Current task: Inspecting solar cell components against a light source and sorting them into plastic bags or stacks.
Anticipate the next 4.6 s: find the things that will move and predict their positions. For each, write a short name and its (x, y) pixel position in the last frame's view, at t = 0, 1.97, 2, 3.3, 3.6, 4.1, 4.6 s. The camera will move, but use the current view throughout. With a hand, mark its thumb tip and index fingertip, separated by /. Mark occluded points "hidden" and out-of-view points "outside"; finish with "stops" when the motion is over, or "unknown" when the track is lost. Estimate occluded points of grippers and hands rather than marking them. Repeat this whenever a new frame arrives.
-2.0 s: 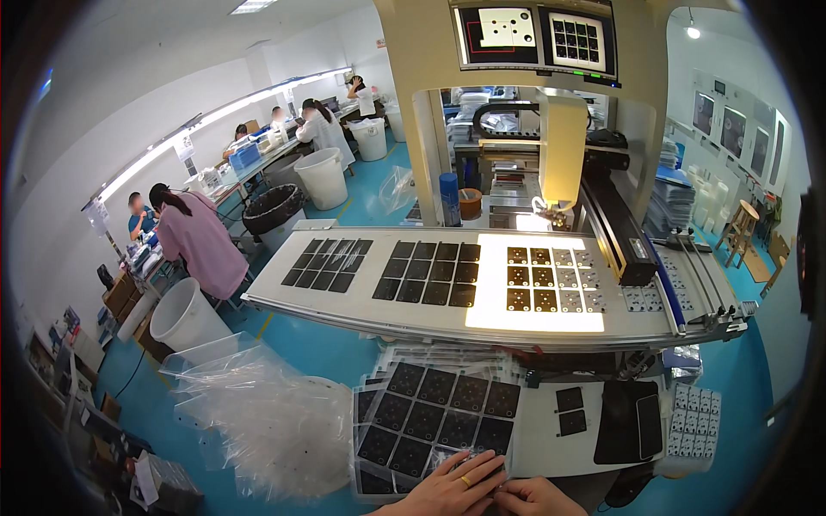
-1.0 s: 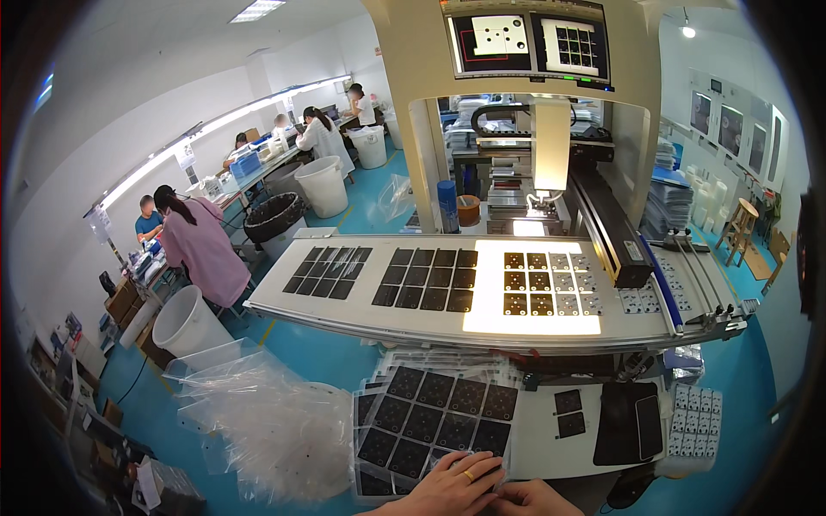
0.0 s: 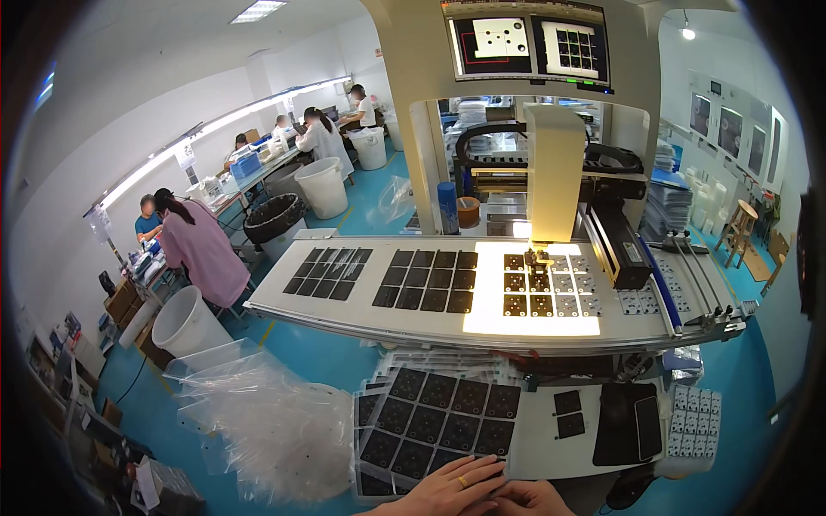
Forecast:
clear plastic film: (440, 426) (440, 426) (440, 426) (443, 430) (434, 430) (323, 352) (215, 255)
left hand: (498, 504)/(508, 481) (494, 498)/(498, 492) (494, 498)/(498, 492) (495, 492)/(492, 481) (430, 408)/(421, 406) (289, 294)/(285, 296) (226, 292)/(229, 283)
right hand: (500, 500)/(494, 504) (507, 499)/(500, 496) (507, 500)/(500, 496) (494, 496)/(493, 508) (491, 496)/(486, 507) (497, 492)/(493, 503) (508, 483)/(511, 506)

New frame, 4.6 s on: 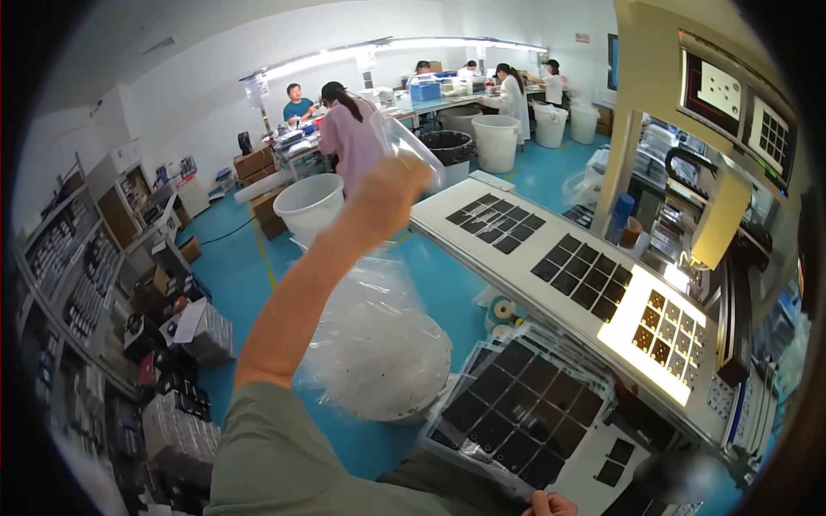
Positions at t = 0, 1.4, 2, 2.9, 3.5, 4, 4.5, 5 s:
sheet of black square panels: (519, 413) (519, 413) (520, 414) (489, 386) (491, 381) (498, 384) (496, 386) (490, 382)
clear plastic film: (408, 155) (340, 330) hidden hidden hidden hidden hidden hidden
left hand: (412, 193)/(420, 186) (352, 359)/(353, 348) (423, 429)/(423, 437) (432, 392)/(441, 376) (433, 379)/(446, 359) (432, 375)/(444, 357) (436, 382)/(443, 375) (430, 372)/(444, 355)
right hand: (544, 491)/(530, 513) (542, 496)/(527, 494) (553, 490)/(537, 508) (544, 503)/(526, 497) (579, 466)/(567, 478) (582, 464)/(568, 480) (577, 468)/(562, 480) (567, 469)/(558, 483)

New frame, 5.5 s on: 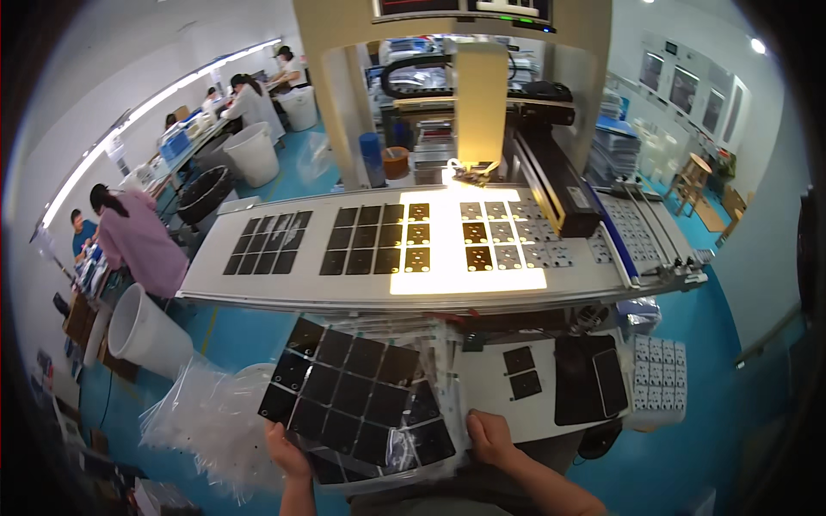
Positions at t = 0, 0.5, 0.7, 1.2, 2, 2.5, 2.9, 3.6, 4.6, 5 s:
sheet of black square panels: (339, 388) (339, 389) (340, 389) (339, 388) (339, 388) (341, 387) (342, 391) (334, 383) (223, 261) (226, 252)
left hand: (282, 425)/(284, 401) (279, 425)/(279, 402) (280, 425)/(280, 401) (281, 424)/(283, 399) (282, 424)/(281, 397) (281, 425)/(281, 399) (283, 425)/(284, 399) (263, 415)/(266, 398) (206, 282)/(185, 284) (232, 276)/(206, 272)

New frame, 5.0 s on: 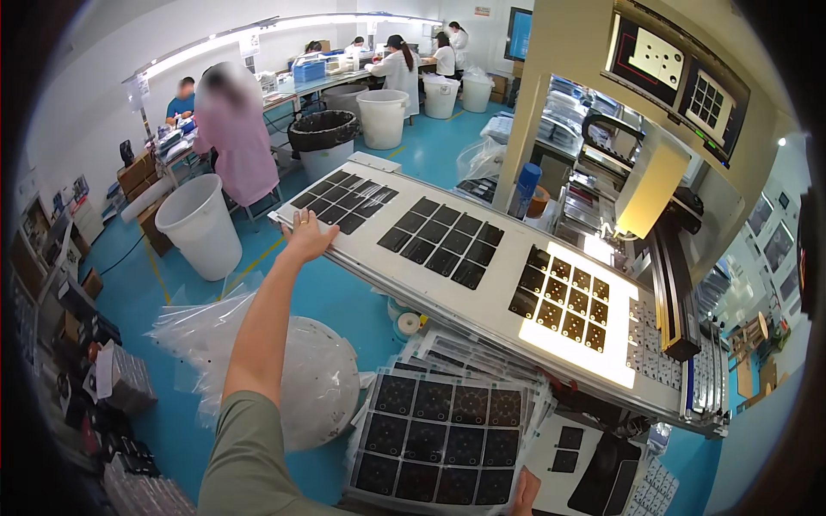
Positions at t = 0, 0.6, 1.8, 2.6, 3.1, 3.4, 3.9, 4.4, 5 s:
left hand: (341, 229)/(312, 209) (344, 225)/(312, 209) (555, 495)/(548, 486) (525, 504)/(523, 491) (518, 502)/(518, 489) stops
right hand: (526, 471)/(517, 482) (524, 472)/(516, 482) (708, 389)/(705, 390) (710, 379)/(715, 399) stops

